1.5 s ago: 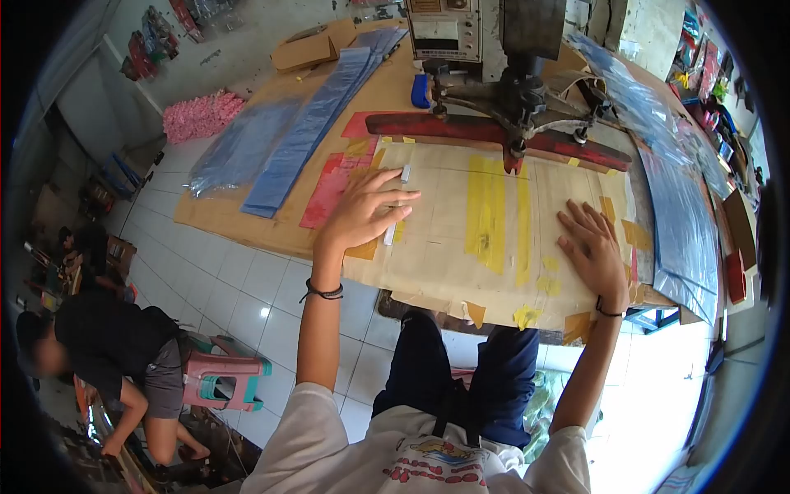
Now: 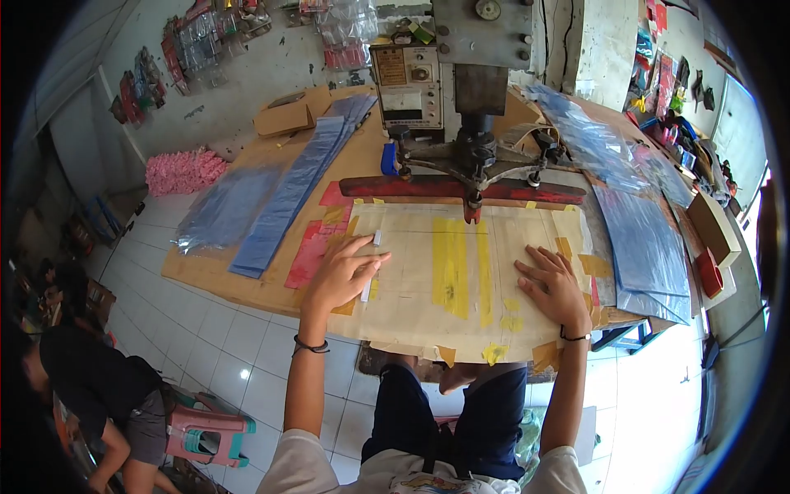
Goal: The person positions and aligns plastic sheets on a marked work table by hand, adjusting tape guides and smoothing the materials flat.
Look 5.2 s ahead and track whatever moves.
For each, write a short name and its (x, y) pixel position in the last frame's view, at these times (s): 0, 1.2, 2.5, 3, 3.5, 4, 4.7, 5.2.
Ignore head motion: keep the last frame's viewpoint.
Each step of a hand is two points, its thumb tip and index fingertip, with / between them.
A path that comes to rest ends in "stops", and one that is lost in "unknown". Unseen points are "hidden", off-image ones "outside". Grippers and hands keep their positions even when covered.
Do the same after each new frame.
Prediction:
left hand: (377, 265)/(388, 255) (373, 258)/(383, 254) (372, 253)/(380, 259) (370, 254)/(379, 257) (372, 256)/(380, 258) (367, 250)/(378, 257) stops

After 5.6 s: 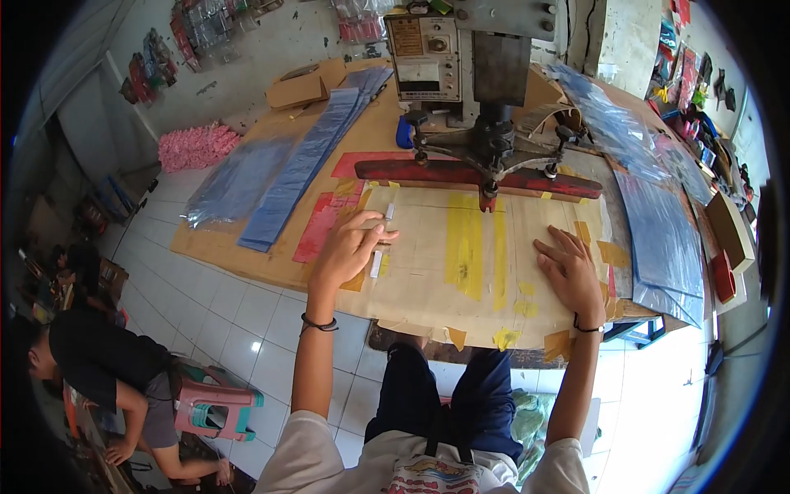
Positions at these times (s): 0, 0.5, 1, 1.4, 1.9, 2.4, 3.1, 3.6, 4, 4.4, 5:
clear plastic sheet: (475, 256) (477, 257) (475, 255) (476, 257) (481, 260) (481, 261) (474, 259) (473, 259) (473, 260) (474, 259) (470, 290)
left hand: (381, 226)/(393, 233) (378, 227)/(392, 234) (386, 245)/(394, 233) (387, 244)/(393, 232) (389, 243)/(396, 232) (387, 242)/(396, 231) (389, 240)/(393, 232) (386, 239)/(391, 231) (387, 240)/(391, 232) (387, 240)/(391, 232) (390, 251)/(395, 252)

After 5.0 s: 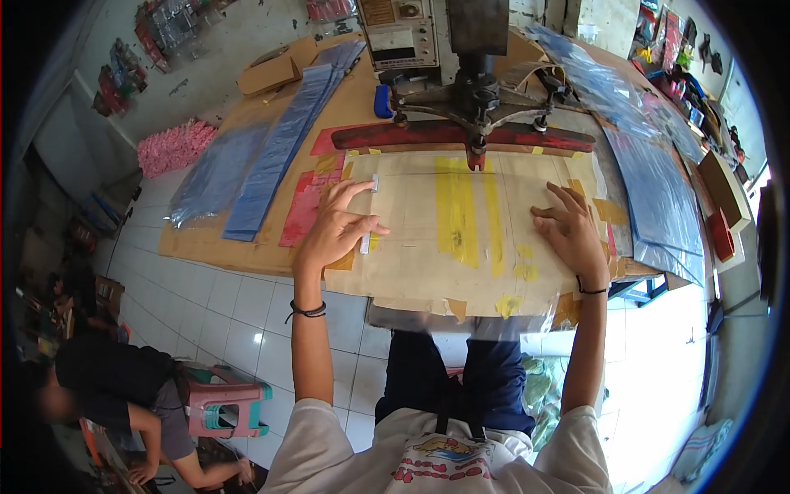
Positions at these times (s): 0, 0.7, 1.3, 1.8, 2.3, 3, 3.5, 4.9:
clear plastic sheet: (467, 257) (479, 268) (487, 282) (491, 277) (487, 272) (486, 273) (477, 273) (472, 267)
left hand: (378, 224)/(383, 225) (453, 295)/(461, 258) (470, 247)/(461, 231) (428, 247)/(426, 213) (410, 229)/(417, 203) (409, 225)/(408, 203) (376, 210)/(367, 185) (376, 228)/(390, 215)
right hand: (541, 220)/(542, 221) (545, 218)/(551, 209) (539, 236)/(547, 233) (555, 215)/(557, 226) (562, 209)/(564, 227) (558, 211)/(560, 225) (566, 209)/(556, 221) (567, 212)/(571, 194)

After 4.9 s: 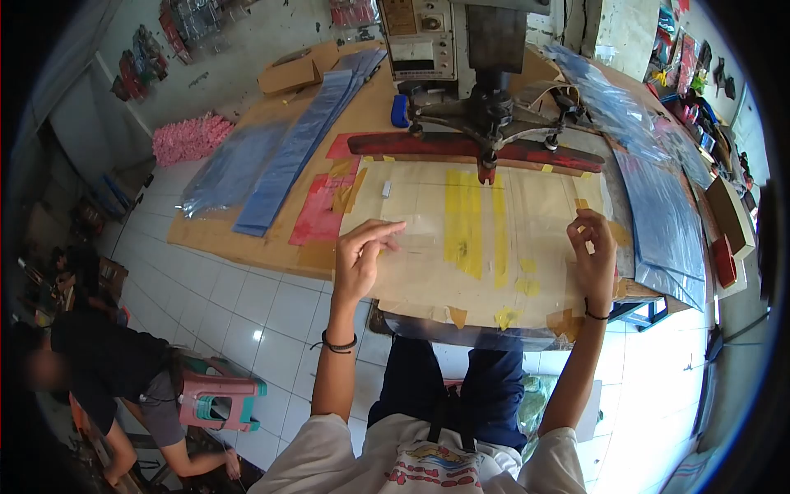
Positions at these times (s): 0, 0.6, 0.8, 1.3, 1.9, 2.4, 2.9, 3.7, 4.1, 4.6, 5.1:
clear plastic sheet: (475, 278) (486, 274) (482, 281) (480, 285) (477, 285) (472, 276) (483, 272) (472, 280) (480, 279) (433, 273) (415, 272)
left hand: (385, 233)/(400, 221) (406, 244)/(401, 211) (405, 242)/(410, 230) (410, 246)/(406, 219) (400, 232)/(401, 230) (368, 219)/(375, 220) (376, 222)/(382, 225) (404, 234)/(396, 212) (427, 219)/(419, 214) (366, 210)/(362, 207) (340, 211)/(335, 207)
right hand: (571, 230)/(577, 213) (571, 234)/(575, 214) (556, 245)/(558, 218) (554, 248)/(553, 241) (558, 237)/(554, 230) (556, 241)/(553, 229) (551, 247)/(545, 236) (546, 251)/(552, 241) (564, 234)/(567, 231) (556, 238)/(559, 233) (556, 239)/(559, 235)

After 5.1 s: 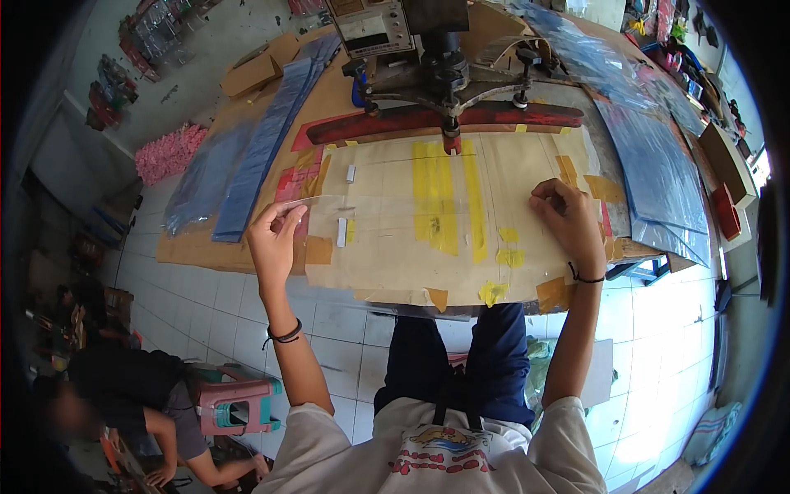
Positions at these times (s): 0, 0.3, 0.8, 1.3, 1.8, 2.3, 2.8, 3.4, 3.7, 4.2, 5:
clear plastic sheet: (389, 256) (381, 260) (372, 240) (378, 231) (189, 177) (207, 177) (208, 176) (198, 179) hidden hidden hidden
left hand: (302, 206)/(298, 202) (289, 211)/(286, 206) (270, 197)/(275, 198) (262, 193)/(268, 190) (143, 256)/(146, 252) (192, 202)/(192, 198) (208, 190)/(210, 182) (211, 182)/(237, 172) (462, 349)/(466, 346) (433, 352)/(433, 333) unknown
right hand: (536, 203)/(540, 198) (537, 204)/(540, 198) (539, 204)/(541, 199) (539, 203)/(540, 199) (540, 202)/(542, 199) (540, 199)/(543, 199) (540, 196)/(542, 195) (540, 199)/(543, 194) (540, 204)/(541, 199) (573, 179)/(565, 173) (601, 108)/(593, 98)

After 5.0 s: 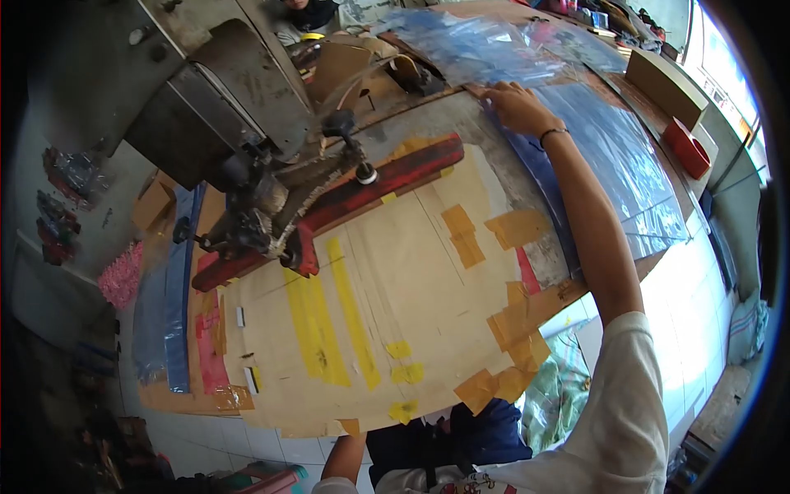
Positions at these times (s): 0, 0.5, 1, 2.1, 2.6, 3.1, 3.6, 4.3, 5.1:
clear plastic sheet: (599, 167) (599, 167) (587, 177) (596, 125) (664, 105) (632, 371) outside (324, 397) (347, 451)
right hand: (494, 108)/(481, 99) (579, 231)/(579, 202) (583, 237)/(575, 214) (636, 34)/(636, 24) unknown

